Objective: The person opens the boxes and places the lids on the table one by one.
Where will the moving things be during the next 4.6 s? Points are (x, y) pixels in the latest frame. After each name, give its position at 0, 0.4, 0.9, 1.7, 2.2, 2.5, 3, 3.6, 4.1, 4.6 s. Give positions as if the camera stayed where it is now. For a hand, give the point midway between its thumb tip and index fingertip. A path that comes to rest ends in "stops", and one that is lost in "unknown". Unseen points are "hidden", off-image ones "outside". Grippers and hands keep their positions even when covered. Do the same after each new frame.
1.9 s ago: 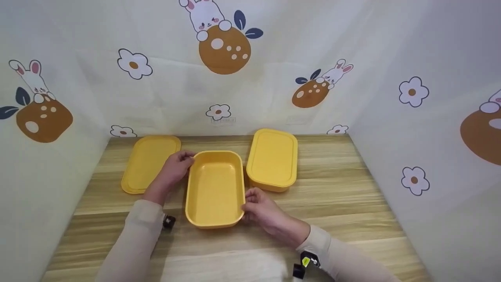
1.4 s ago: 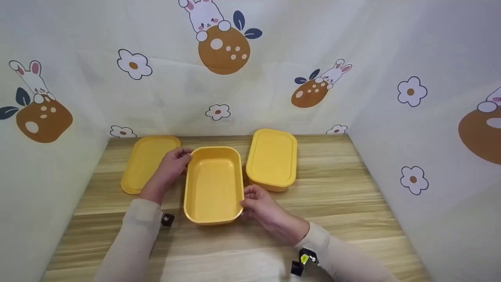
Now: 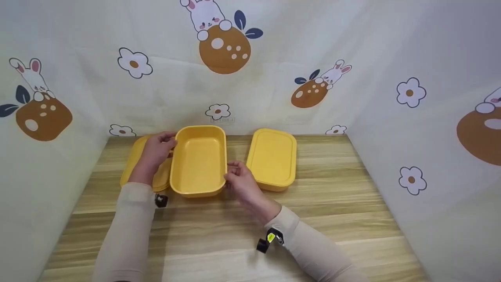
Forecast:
yellow plastic box: (199, 161) (199, 155) (197, 150) (194, 149) (194, 153) stops
left hand: (175, 138) (174, 133) (171, 129) (169, 128) (170, 134) (171, 135) (171, 138) stops
right hand: (222, 173) (222, 165) (219, 159) stops

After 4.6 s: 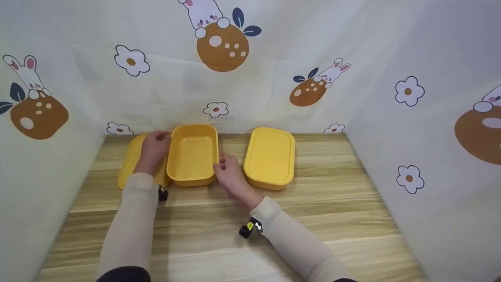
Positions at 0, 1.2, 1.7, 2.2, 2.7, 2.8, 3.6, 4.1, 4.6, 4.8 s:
left hand: (166, 137) (221, 180) (227, 183) (242, 175) (245, 163) stops
right hand: (215, 160) (271, 189) (277, 185) (294, 156) (291, 138) (290, 136) (285, 137) stops

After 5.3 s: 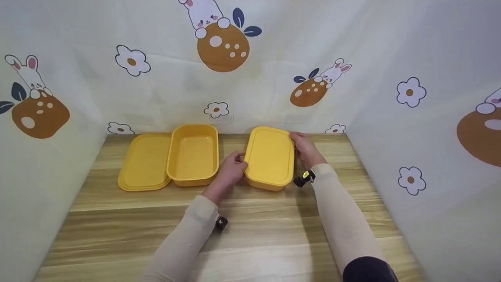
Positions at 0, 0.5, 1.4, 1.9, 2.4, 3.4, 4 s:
yellow plastic box: (269, 162) (268, 163) (258, 183) (254, 189) stops
yellow plastic lid: (269, 156) (268, 157) (258, 179) (254, 186) stops
left hand: (243, 160) (243, 162) (230, 184) (225, 191) (227, 194) (226, 190) (243, 199)
right hand: (285, 136) (283, 135) (269, 152) (265, 157) (266, 159) stops

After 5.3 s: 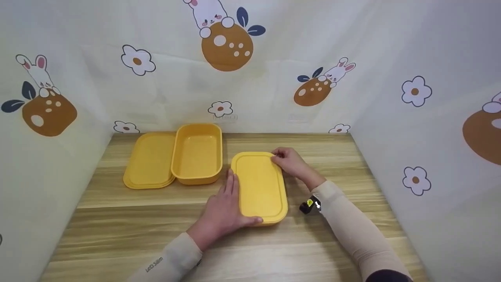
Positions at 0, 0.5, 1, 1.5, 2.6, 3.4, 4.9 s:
right hand: (268, 160) (268, 158) (270, 163) (271, 165) (257, 158) (264, 159) (273, 161)

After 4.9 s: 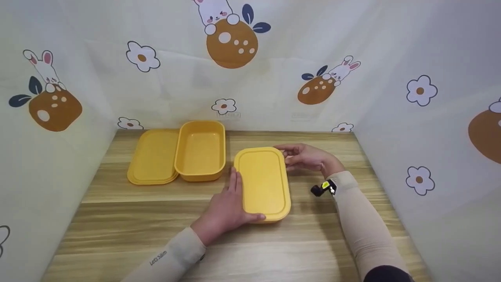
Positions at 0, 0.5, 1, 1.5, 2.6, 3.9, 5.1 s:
yellow plastic lid: (262, 183) (262, 183) (262, 183) (262, 182) (269, 175) (300, 152) (324, 142)
right hand: (276, 159) (276, 158) (275, 158) (275, 157) (286, 153) (327, 140) (352, 127)

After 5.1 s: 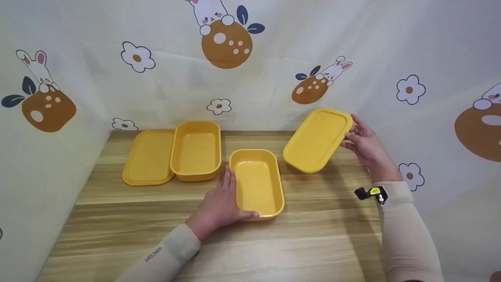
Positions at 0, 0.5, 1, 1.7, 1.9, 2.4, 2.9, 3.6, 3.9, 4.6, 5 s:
yellow plastic lid: (318, 140) (324, 144) (334, 146) (344, 151) (342, 151) (345, 149) (342, 147) (339, 148) (333, 150) stops
right hand: (345, 126) (348, 123) (349, 121) (347, 122) (346, 123) (342, 121) (333, 120) (325, 122) (319, 124) (307, 133) (305, 136)

